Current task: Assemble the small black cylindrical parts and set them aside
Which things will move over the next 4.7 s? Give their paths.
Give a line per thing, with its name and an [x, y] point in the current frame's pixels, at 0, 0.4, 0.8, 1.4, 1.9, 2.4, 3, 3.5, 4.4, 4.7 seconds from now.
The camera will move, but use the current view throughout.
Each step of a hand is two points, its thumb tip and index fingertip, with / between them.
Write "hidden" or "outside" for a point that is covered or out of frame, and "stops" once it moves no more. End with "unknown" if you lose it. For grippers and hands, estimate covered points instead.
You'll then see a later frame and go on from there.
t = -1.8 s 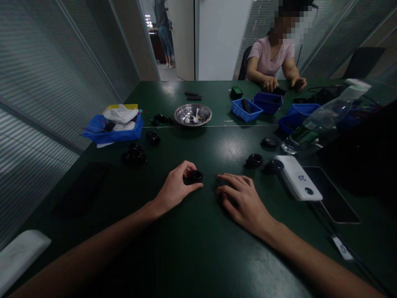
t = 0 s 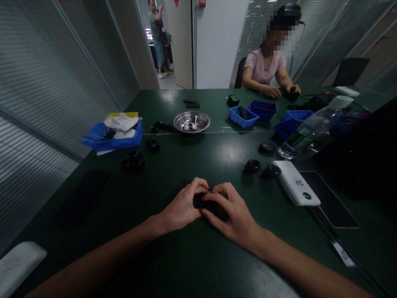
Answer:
right hand: [207, 209]/[204, 199] [209, 209]/[204, 194] [210, 211]/[203, 194] [210, 209]/[206, 194] [211, 214]/[203, 195] [212, 211]/[205, 193] [210, 210]/[205, 192] [213, 215]/[202, 198] [209, 210]/[208, 197] [210, 214]/[205, 198]

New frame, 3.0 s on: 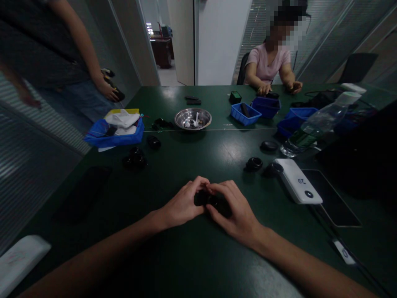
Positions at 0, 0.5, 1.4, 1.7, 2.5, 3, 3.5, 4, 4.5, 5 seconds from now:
right hand: [212, 207]/[207, 189] [214, 212]/[204, 195] [211, 207]/[209, 195] [211, 211]/[206, 195] [211, 209]/[208, 194] [211, 208]/[209, 196] [213, 210]/[205, 198] [214, 211]/[204, 198] [212, 209]/[207, 193] [214, 211]/[206, 193]

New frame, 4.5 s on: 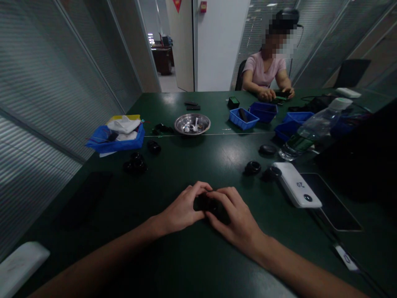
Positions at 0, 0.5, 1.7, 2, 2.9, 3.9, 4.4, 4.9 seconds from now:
right hand: [211, 214]/[206, 197] [213, 215]/[205, 197] [212, 213]/[208, 189] [212, 214]/[208, 187] [212, 216]/[206, 189] [209, 216]/[200, 200] [203, 214]/[200, 198] [204, 209]/[203, 198]

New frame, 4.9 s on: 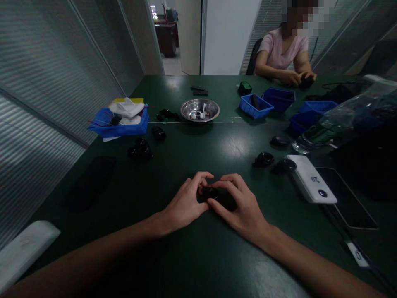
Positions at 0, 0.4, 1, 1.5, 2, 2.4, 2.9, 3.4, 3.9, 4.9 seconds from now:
right hand: [212, 199]/[212, 188] [215, 201]/[209, 183] [214, 201]/[212, 177] [216, 203]/[210, 178] [214, 202]/[210, 178] [215, 202]/[209, 179] [214, 204]/[210, 181] stops

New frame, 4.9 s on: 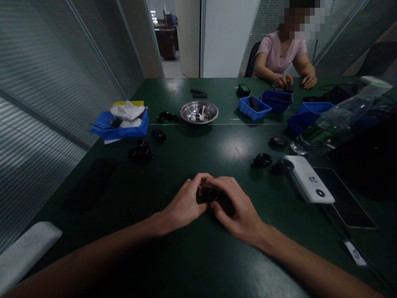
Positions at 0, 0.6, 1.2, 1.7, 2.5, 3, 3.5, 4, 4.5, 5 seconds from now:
left hand: [209, 204]/[213, 182] [209, 203]/[213, 183] [207, 203]/[213, 183] [209, 204]/[213, 182] [208, 204]/[213, 182] [204, 204]/[212, 175] [207, 204]/[202, 166] [207, 203]/[204, 167] [207, 203]/[206, 169] [207, 203]/[207, 170]

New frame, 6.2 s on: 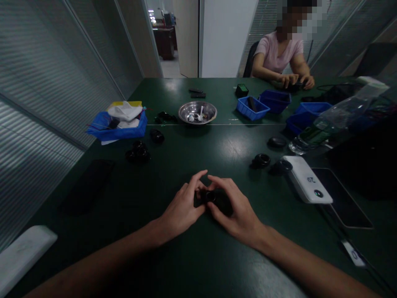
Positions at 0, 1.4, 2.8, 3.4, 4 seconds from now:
right hand: [213, 204]/[209, 180] [212, 204]/[209, 180] [220, 192]/[218, 174] [218, 194]/[214, 176] [218, 194]/[213, 178]

